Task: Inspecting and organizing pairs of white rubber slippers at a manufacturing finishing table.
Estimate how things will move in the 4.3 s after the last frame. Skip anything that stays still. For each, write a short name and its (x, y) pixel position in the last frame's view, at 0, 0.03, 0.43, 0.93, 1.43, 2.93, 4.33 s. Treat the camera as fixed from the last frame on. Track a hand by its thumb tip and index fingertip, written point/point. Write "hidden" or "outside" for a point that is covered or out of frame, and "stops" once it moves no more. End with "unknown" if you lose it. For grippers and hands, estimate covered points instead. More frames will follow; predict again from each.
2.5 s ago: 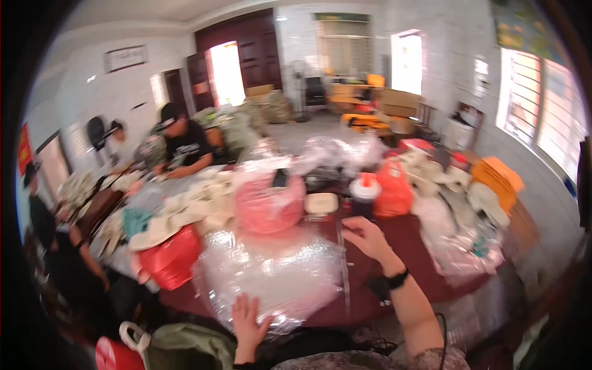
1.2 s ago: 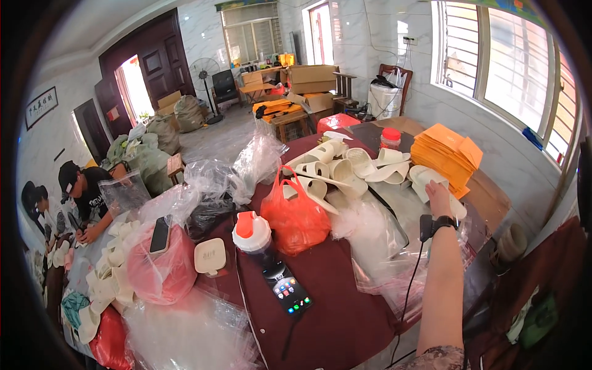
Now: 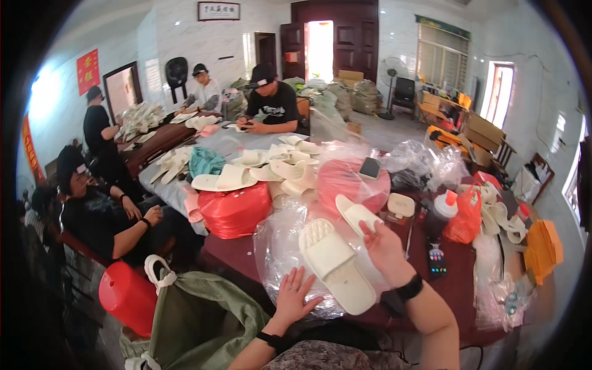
pair of white rubber slippers: (344, 253) (341, 253) (337, 253) (343, 259) (352, 275) (356, 276) (368, 275)
right hand: (378, 223)/(373, 220) (369, 223)/(366, 220) (348, 252)/(349, 247) (345, 255)/(353, 255) (357, 278)/(368, 272) (359, 281)/(370, 273) (381, 278)/(385, 276)

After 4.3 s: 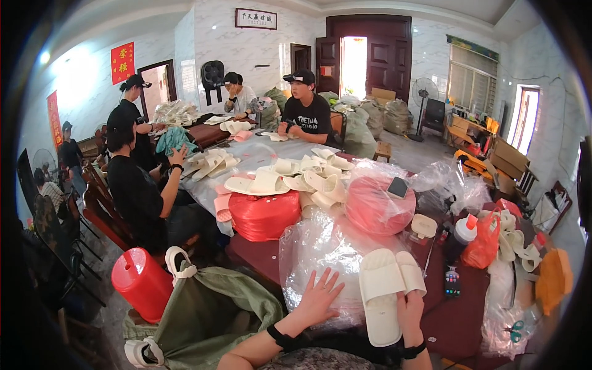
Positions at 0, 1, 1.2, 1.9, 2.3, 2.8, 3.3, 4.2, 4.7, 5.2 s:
pair of white rubber slippers: (389, 287) (356, 324) (364, 320) (372, 301) (419, 304) (373, 314) (364, 311) (354, 312) (357, 315) (355, 320)
clear plastic bag: (338, 266) (357, 265) (358, 264) (358, 266) (347, 269) (362, 262) (360, 260) (347, 262) (351, 263) (362, 266)
left hand: (338, 313)/(343, 284) (341, 273)/(345, 275) (341, 274)/(345, 273) (353, 283)/(363, 273) (346, 291)/(360, 283) (345, 289)/(351, 280) (345, 265)/(349, 259) (355, 288)/(364, 276) (348, 264)/(353, 268) (354, 268)/(361, 266)
right hand: (399, 294)/(403, 293) (375, 326)/(371, 314) (380, 323)/(381, 316) (371, 296)/(378, 298) (426, 308)/(430, 309) (387, 323)/(388, 312) (376, 320)/(379, 311) (375, 315)/(372, 305) (372, 320)/(373, 313) (361, 325)/(368, 325)

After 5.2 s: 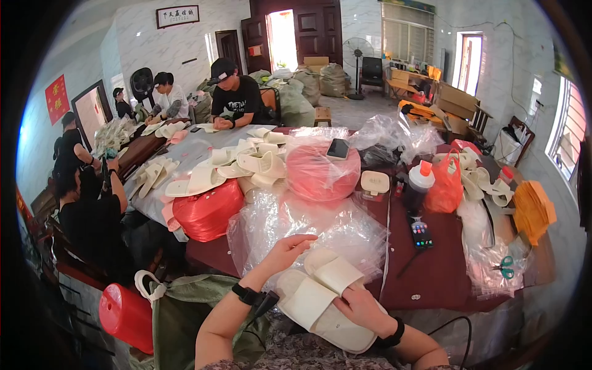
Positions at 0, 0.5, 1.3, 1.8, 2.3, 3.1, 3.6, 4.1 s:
pair of white rubber slippers: (326, 296) (340, 261) (313, 266) (317, 258) (302, 274) (318, 247) (307, 247) (301, 247)
clear plastic bag: (310, 242) (309, 246) (305, 248) (308, 245) (303, 255) (311, 248) (309, 252) (308, 253)
left hand: (308, 244)/(315, 239) (321, 259)/(330, 246) (330, 286)/(340, 266) (296, 277)/(268, 250) (285, 267)/(304, 261) (306, 298)/(315, 294) (319, 304)/(298, 267) (282, 293)/(278, 281)
right hand: (333, 301)/(341, 298) (335, 260)/(341, 259) (321, 279)/(323, 277) (331, 263)/(332, 251) (322, 271)/(320, 263) (321, 248)/(330, 242) (335, 301)/(327, 282) (327, 300)/(324, 282)

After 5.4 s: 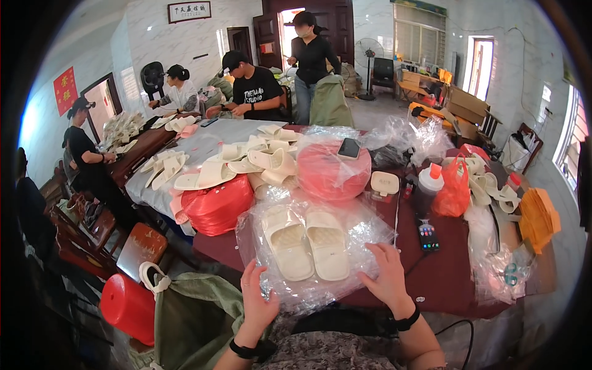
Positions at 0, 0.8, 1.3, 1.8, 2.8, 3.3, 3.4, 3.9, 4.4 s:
pair of white rubber slippers: (307, 243) (306, 241) (307, 245) (309, 248) (315, 250) stops
left hand: (274, 288)/(264, 267) (328, 285)/(320, 259) (318, 280)/(315, 258) (270, 291)/(272, 283) (278, 293)/(278, 286) (273, 279)/(276, 279) (273, 280)/(276, 280) (278, 289)/(282, 287) (280, 288)/(283, 290)
right hand: (367, 264)/(371, 249) (353, 271)/(348, 267) (361, 276)/(365, 265) (378, 286)/(376, 285) (362, 279)/(363, 271) (365, 272)/(370, 259) (369, 271)/(373, 256) (377, 282)/(382, 260) (374, 283)/(379, 263)

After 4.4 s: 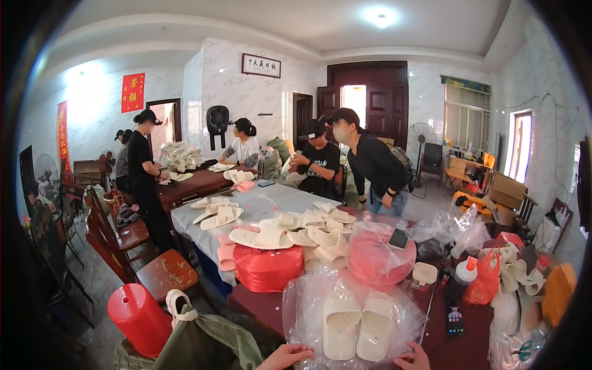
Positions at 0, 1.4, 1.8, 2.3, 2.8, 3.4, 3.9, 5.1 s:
pair of white rubber slippers: (357, 325) (361, 322) (358, 330) (354, 336) stops
left hand: (311, 353)/(312, 355) (312, 341)/(310, 341) (314, 349)/(305, 345) (307, 354)/(314, 345) (321, 350)/(317, 342) (321, 355)/(318, 345) stops
right hand: (397, 362)/(406, 344) (413, 341)/(423, 334) (402, 352)/(411, 343) (401, 352)/(398, 347) (385, 359)/(383, 359) (383, 360)/(382, 360) stops

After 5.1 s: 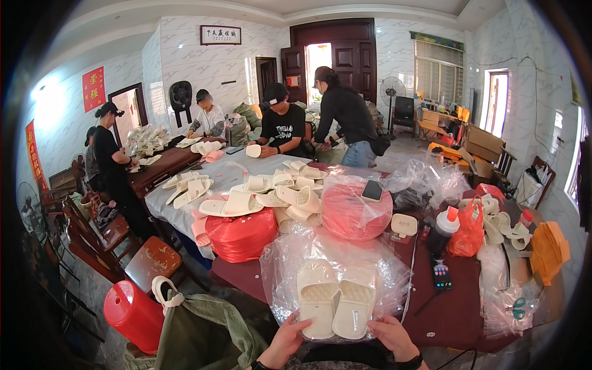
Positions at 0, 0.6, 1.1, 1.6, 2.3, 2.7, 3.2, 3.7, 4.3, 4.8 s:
pair of white rubber slippers: (336, 300) (335, 300) (336, 300) (339, 299) (346, 285) (345, 291) (352, 293) (340, 299) (339, 299) (357, 297)
clear plastic bag: (336, 292) (335, 293) (336, 293) (338, 292) (345, 279) (343, 284) (350, 283) (339, 290) (339, 290) (359, 286)
left hand: (310, 320)/(308, 309) (310, 320)/(308, 310) (310, 321)/(307, 310) (311, 322)/(303, 309) (320, 333)/(311, 307) (323, 330)/(315, 309) (333, 342)/(324, 318) (328, 348)/(327, 323) (325, 340)/(326, 321) (340, 350)/(341, 331)
right hand: (370, 322)/(368, 320) (369, 322)/(368, 319) (368, 323)/(367, 317) (370, 325)/(369, 315) (361, 328)/(374, 301) (369, 324)/(378, 303) (361, 327)/(371, 304) (360, 331)/(368, 304) (370, 328)/(374, 308) (350, 339)/(368, 304)

